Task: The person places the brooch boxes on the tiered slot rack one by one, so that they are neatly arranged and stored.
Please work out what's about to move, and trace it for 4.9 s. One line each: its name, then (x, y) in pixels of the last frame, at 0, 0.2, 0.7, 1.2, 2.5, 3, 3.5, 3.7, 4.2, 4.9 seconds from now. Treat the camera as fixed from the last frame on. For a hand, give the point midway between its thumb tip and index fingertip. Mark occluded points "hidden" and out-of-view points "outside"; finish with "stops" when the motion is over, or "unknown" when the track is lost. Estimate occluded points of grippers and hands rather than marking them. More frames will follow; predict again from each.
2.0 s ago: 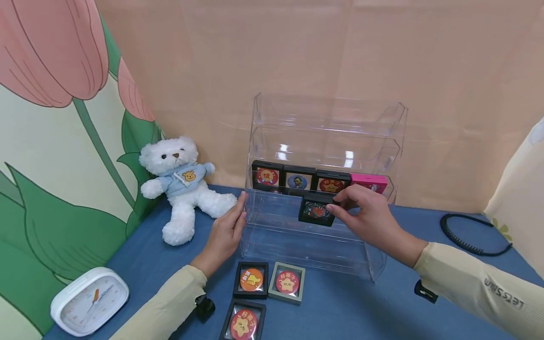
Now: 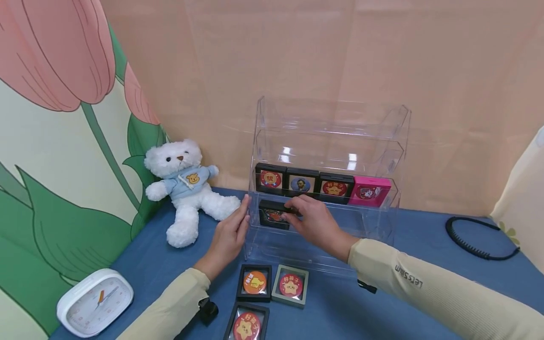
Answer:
green brooch box with red star badge: (291, 285) (291, 285) (291, 285) (291, 285) (291, 285) (301, 298) (302, 302) (301, 302) (297, 306) (299, 295)
right hand: (280, 215) (278, 214) (273, 213) (278, 216) (297, 284) (306, 296) (306, 298) (307, 299) (303, 301) (305, 287)

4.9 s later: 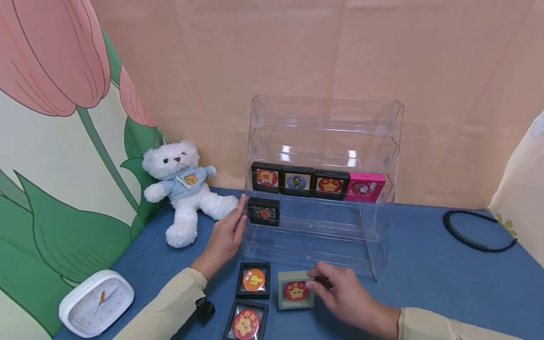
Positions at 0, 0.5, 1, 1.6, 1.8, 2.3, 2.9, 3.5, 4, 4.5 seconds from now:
green brooch box with red star badge: (296, 291) (304, 262) (307, 231) (303, 207) (301, 207) (296, 214) stops
right hand: (302, 283) (312, 258) (317, 230) (312, 206) (308, 207) (303, 212) (300, 213) (301, 213) (283, 243) (259, 274)

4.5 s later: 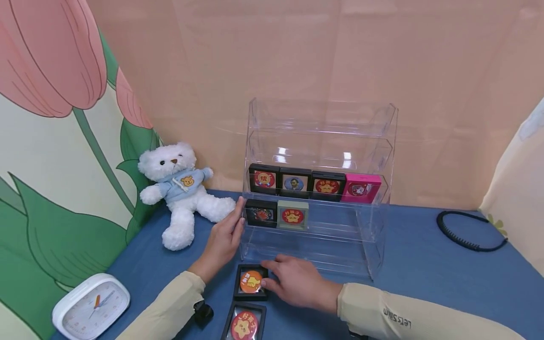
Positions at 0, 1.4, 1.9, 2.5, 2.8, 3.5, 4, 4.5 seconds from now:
black brooch box with orange badge: (251, 281) (309, 315) (311, 319) (318, 307) (324, 289) (330, 245) (329, 227) (328, 216)
right hand: (257, 275) (310, 306) (317, 313) (327, 298) (332, 282) (341, 242) (340, 226) (339, 215)

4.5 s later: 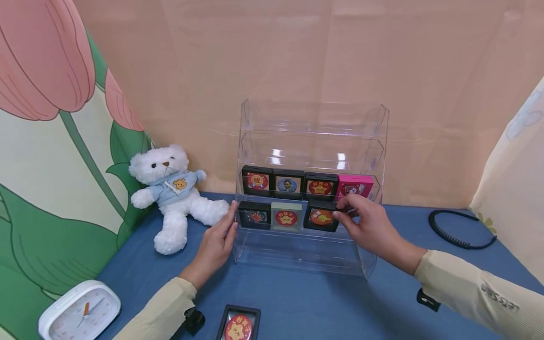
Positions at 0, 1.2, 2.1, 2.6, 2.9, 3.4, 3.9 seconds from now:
black brooch box with red star badge: (238, 329) (238, 329) (238, 329) (238, 329) (238, 329) (239, 329) (279, 323)
right hand: (332, 215) (323, 220) (314, 226) (275, 305) (257, 321) (250, 329) (286, 324)

